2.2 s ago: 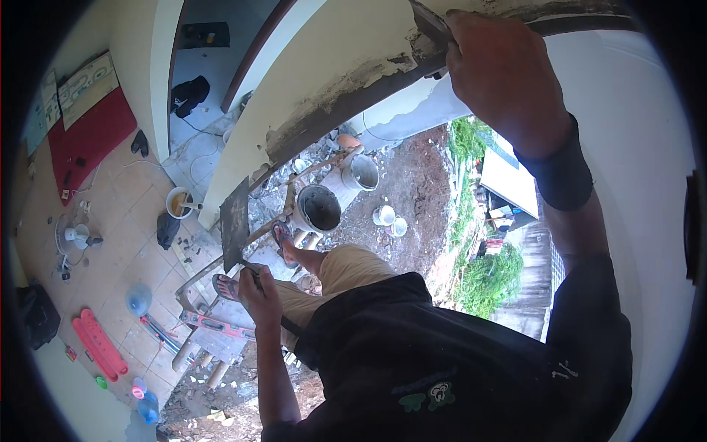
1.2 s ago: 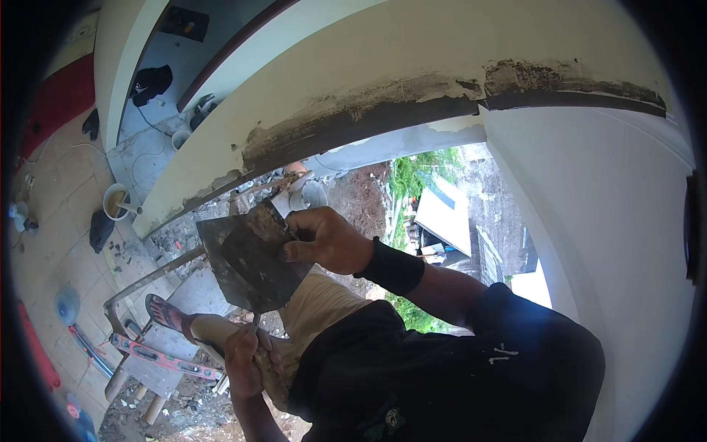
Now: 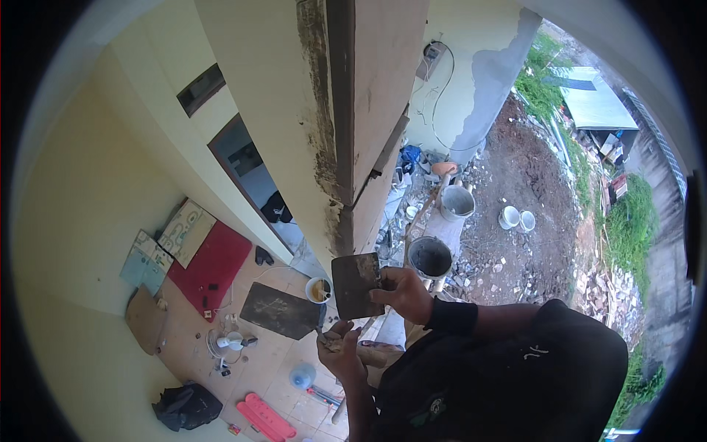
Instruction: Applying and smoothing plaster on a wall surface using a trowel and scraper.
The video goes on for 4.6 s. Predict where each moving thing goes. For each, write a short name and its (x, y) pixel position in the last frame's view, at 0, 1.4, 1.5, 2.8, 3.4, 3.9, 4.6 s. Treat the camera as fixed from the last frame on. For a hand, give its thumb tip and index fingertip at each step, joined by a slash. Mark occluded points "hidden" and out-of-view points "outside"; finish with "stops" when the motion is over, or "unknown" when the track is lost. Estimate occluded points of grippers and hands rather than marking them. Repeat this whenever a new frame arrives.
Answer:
steel trowel with wooden handle: (287, 314) (261, 337) (260, 337) (260, 344) stops
flat rectangular metal scraper: (357, 285) (326, 307) (324, 306) (324, 314) stops
left hand: (351, 331)/(338, 328) (332, 338)/(312, 340) (330, 338)/(310, 341) (331, 345)/(312, 347) stops
right hand: (371, 295)/(373, 293) (373, 118)/(391, 56) (384, 114)/(399, 64) (393, 129)/(395, 120) (387, 129)/(388, 120) (380, 151)/(395, 140) (386, 163)/(385, 136)

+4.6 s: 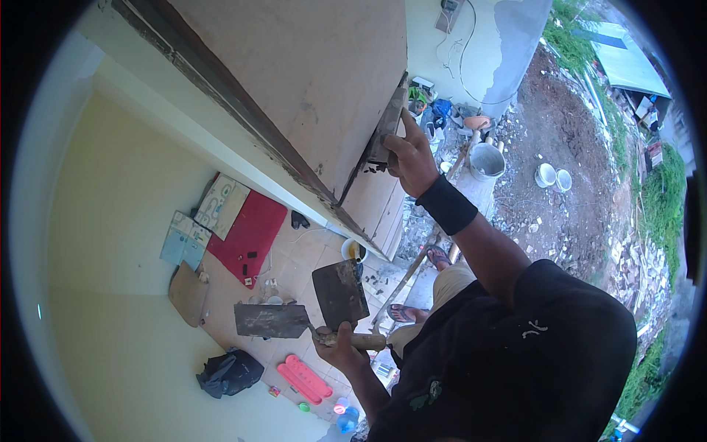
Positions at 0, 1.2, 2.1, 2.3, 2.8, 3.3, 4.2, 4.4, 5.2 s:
steel trowel with wooden handle: (278, 322) (287, 306) (383, 249) (408, 242) (421, 265) (438, 270) hidden hidden hidden
flat rectangular metal scraper: (339, 293) (366, 294) (439, 283) (450, 273) (472, 233) (464, 226) (451, 226) (454, 218) hidden
left hand: (344, 322)/(326, 325) (358, 321)/(341, 316) (417, 298)/(406, 292) (429, 285)/(420, 281) (428, 283)/(424, 284) (452, 274)/(449, 280) (429, 280)/(425, 280) (412, 275)/(412, 277) (328, 219)/(324, 204)
right hand: (386, 142)/(387, 110) (383, 143)/(379, 127) (451, 296)/(439, 289) (449, 288)/(442, 289) (477, 243)/(479, 246) (466, 233)/(468, 233) (457, 233)/(458, 232) (439, 224)/(439, 223) (379, 153)/(382, 135)

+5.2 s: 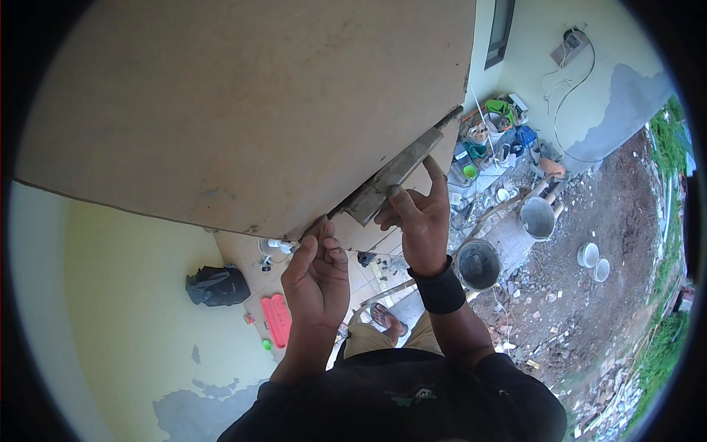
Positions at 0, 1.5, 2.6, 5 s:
left hand: (306, 238)/(315, 217) (314, 248)/(319, 219) (315, 246)/(317, 217) (327, 321)/(249, 224)
right hand: (397, 188)/(418, 162) (384, 188)/(415, 159) (377, 186)/(409, 158) (467, 308)/(471, 305)

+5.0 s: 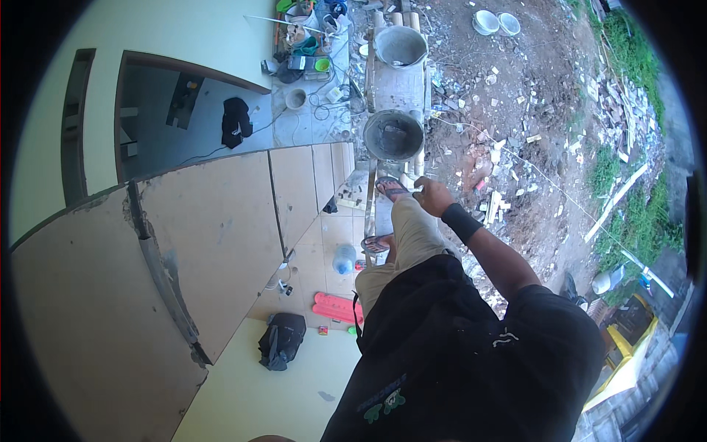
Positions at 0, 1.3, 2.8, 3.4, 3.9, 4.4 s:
light grey cement bucket: (400, 49) (398, 52) (331, 285) (299, 385) (299, 392) (269, 400)
putty knife with dark handle: hidden (405, 56) (405, 56) (345, 252) (415, 202) (362, 197)
left hand: outside (366, 241)/(362, 238) (340, 226)/(347, 219) (329, 289)/(335, 272) (333, 281)/(341, 274) (315, 290)/(325, 283)
right hand: (414, 194)/(416, 186) (413, 66)/(417, 57) (473, 175)/(453, 153) (351, 263)/(340, 248) (446, 195)/(448, 183) (410, 199)/(386, 185)

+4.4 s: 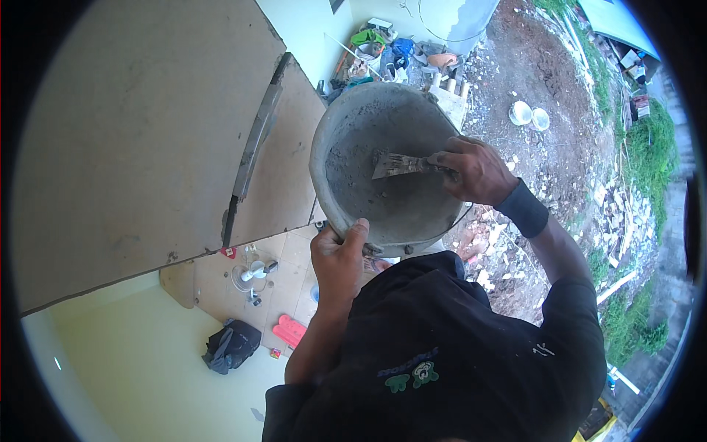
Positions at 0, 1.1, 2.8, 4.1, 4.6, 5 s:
light grey cement bucket: (389, 169) (385, 173) (383, 166) (381, 168) (380, 151) (393, 153)
putty knife with dark handle: (418, 165) (352, 41) hidden hidden (418, 112) (407, 146)
left hand: (358, 219)/(363, 223) (348, 238)/(353, 232) (357, 235)/(360, 231) (352, 233)/(356, 228) (346, 214)/(354, 210) (361, 214)/(365, 215)
right hand: (452, 177)/(438, 160) (498, 24)/outside unknown

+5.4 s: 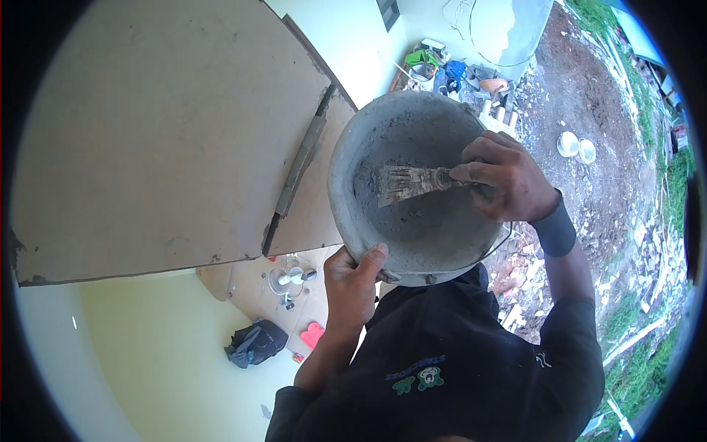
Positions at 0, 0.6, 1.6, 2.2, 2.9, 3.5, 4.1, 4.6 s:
light grey cement bucket: (416, 188) (413, 197) (405, 202) (405, 202) (407, 200) (408, 200) (410, 196) (414, 190)
putty knife with dark handle: (431, 179) (149, 29) hidden hidden hidden hidden (351, 53) (437, 190)
left hand: (377, 246)/(384, 246) (374, 253)/(382, 253) (377, 264)/(383, 259) (377, 264)/(384, 259) (378, 263)/(382, 258) (376, 257)/(384, 257) (375, 259)/(380, 249) (382, 248)/(387, 248)

